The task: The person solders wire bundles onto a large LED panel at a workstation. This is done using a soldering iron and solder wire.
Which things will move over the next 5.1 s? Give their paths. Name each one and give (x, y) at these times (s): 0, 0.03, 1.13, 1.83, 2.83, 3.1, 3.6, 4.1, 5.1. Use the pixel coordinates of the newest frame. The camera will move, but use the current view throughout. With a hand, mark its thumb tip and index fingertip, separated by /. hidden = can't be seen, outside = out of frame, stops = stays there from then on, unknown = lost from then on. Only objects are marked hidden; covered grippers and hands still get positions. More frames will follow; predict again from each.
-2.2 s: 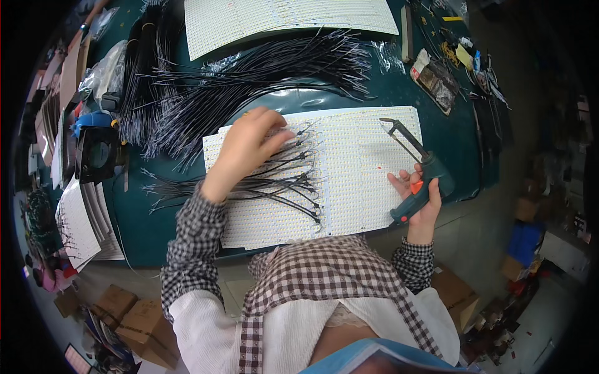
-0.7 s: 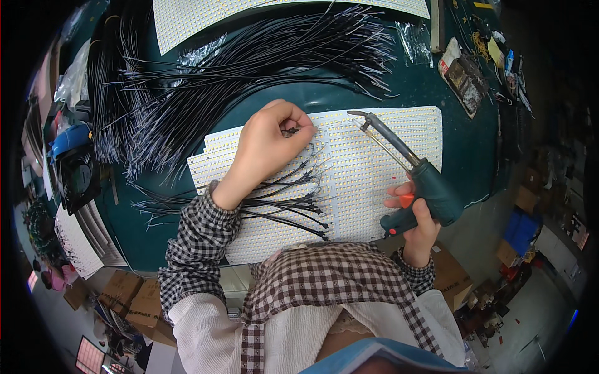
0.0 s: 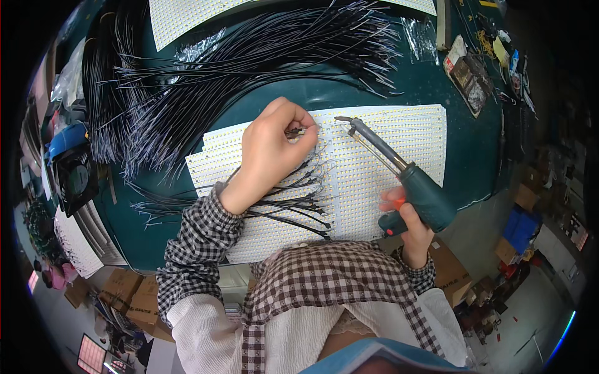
green soldering gun: (416, 181) (416, 181) (398, 187) (406, 188) (412, 192) (407, 194) (398, 195) (393, 194) (410, 195)
black two-wire cable: hidden hidden hidden hidden (253, 164) (253, 164) (253, 165) (248, 167) (239, 173)
left hand: (311, 128)/(304, 125) (311, 129)/(304, 125) (311, 130)/(304, 127) (312, 132)/(303, 124) (310, 142)/(306, 137) stops
right hand: (399, 207)/(400, 180) (397, 207)/(399, 181) (380, 206)/(380, 200) (381, 210)/(384, 201) (386, 214)/(393, 191) (386, 217)/(386, 202) (374, 219)/(381, 209) (372, 219)/(379, 208) (384, 214)/(386, 209)

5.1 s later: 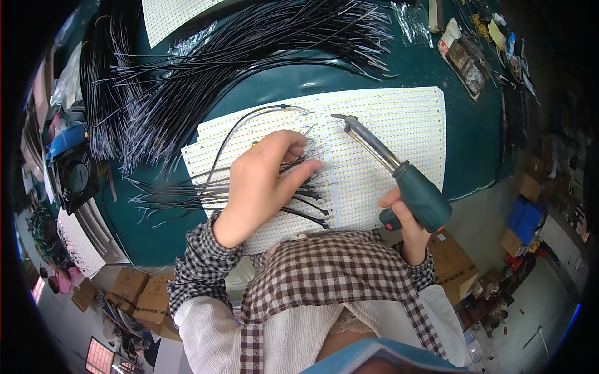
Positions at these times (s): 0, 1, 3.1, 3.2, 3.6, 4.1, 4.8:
green soldering gun: (411, 180) (410, 186) (399, 192) (401, 191) (403, 191) (410, 191) (406, 196)
black two-wire cable: (257, 174) (259, 162) hidden (259, 159) hidden hidden hidden
left hand: (310, 162)/(301, 147) (307, 140)/(303, 134) unknown
right hand: (385, 201)/(387, 196) (383, 209)/(392, 185) (371, 217)/(382, 195) (373, 216)/(384, 195) (379, 215)/(386, 196) (383, 213)/(388, 201) (381, 219)/(390, 197)

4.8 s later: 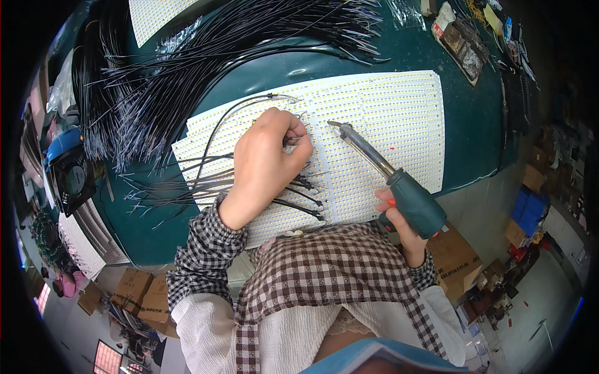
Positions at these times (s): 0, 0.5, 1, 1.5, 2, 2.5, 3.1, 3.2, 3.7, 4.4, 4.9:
green soldering gun: (403, 185) (395, 192) (389, 192) (393, 192) (399, 191) (407, 189) (410, 188) (409, 189) (407, 191) (395, 200) (389, 199)
left hand: (300, 137)/(296, 133) (298, 141)/(296, 136) (302, 141)/(296, 138) (299, 140)/(295, 136) (302, 155)/(293, 148) (293, 164)/(292, 158) (288, 160)/(286, 152) (295, 162)/(293, 150) (305, 154)/(302, 150) (302, 152)/(299, 148) (299, 151)/(296, 148)
right hand: (378, 209)/(387, 186) (372, 217)/(380, 195) (367, 218)/(378, 193) (368, 216)/(380, 189) (372, 215)/(381, 193) (378, 211)/(385, 198) (382, 209)/(387, 197) (382, 211)/(387, 198) (379, 213)/(387, 194) (370, 223)/(379, 202) (367, 224)/(378, 201)

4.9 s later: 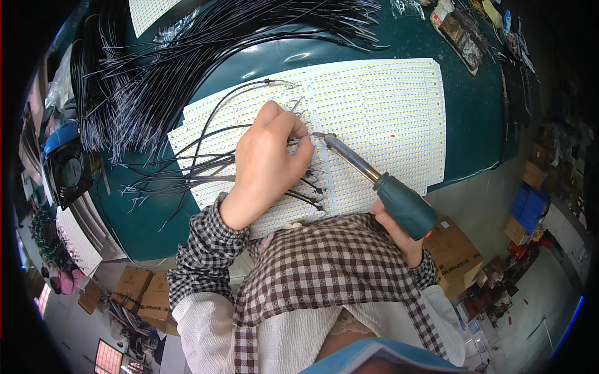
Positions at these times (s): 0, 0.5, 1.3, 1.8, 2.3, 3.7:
green soldering gun: (390, 190) (389, 189) (401, 186) (407, 191) (406, 193) (391, 196)
left hand: (298, 139)/(295, 136) (303, 138)/(297, 137) (302, 166)/(300, 158) (295, 152)/(294, 146) (301, 148)/(298, 144) (304, 150)/(300, 146)

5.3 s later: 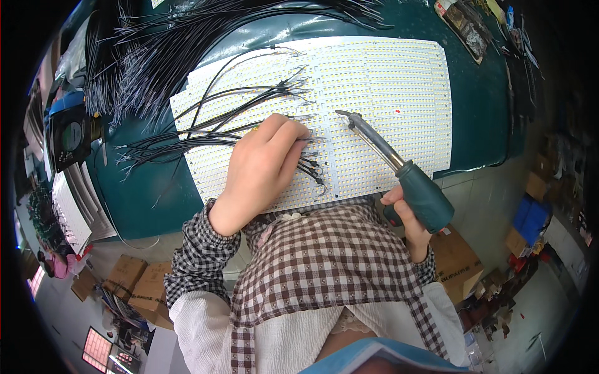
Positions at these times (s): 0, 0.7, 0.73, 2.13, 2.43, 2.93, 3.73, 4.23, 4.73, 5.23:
green soldering gun: (414, 180) (421, 182) (421, 181) (401, 189) (399, 193) (471, 198) (457, 193) (427, 194) (404, 196) (394, 195)
black two-wire cable: hidden hidden hidden hidden hidden (236, 158) (236, 151) (242, 146) stops
left hand: (298, 147)/(300, 138) (305, 142)/(305, 132) (306, 141)/(306, 132) (306, 132)/(303, 128) (304, 136)/(301, 132) (292, 156)/(287, 143) (289, 142)/(286, 135) (302, 139)/(299, 137) (301, 136)/(297, 134) (299, 137)/(295, 134)
right hand: (387, 201)/(391, 192) (394, 202)/(396, 193) (394, 202)/(397, 193) (373, 214)/(387, 188) (371, 217)/(385, 191) (455, 213)/(452, 182) (444, 212)/(440, 178) (410, 217)/(403, 187) (375, 218)/(388, 193) (366, 219)/(381, 192)

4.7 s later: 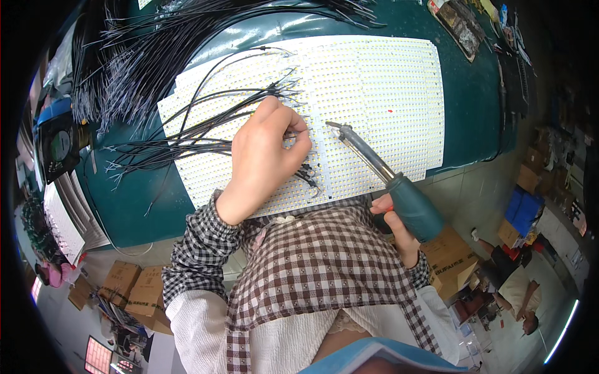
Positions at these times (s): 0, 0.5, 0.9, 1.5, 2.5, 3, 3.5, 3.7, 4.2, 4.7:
green soldering gun: (402, 191) (392, 190) (387, 189) (398, 190) (404, 192) (397, 194) (390, 197) (389, 197) (396, 198) (406, 197)
black two-wire cable: (240, 141) (238, 142) (239, 142) (229, 146) (237, 147) stops
left hand: (299, 133)/(295, 131) (297, 134)/(293, 131) (297, 134)/(292, 133) (299, 143)/(292, 134) (298, 141)/(296, 139) (299, 145)/(296, 141) (299, 145)/(297, 142) (299, 145)/(297, 143) (301, 146)/(296, 145) (290, 175)/(289, 165)
right hand: (374, 213)/(386, 188) (364, 214)/(379, 187) (373, 210)/(371, 202) (371, 213)/(379, 195) (377, 213)/(386, 188) (369, 217)/(383, 189) (363, 221)/(378, 194) (363, 222)/(377, 194) (368, 222)/(382, 194) (382, 218)/(383, 205)

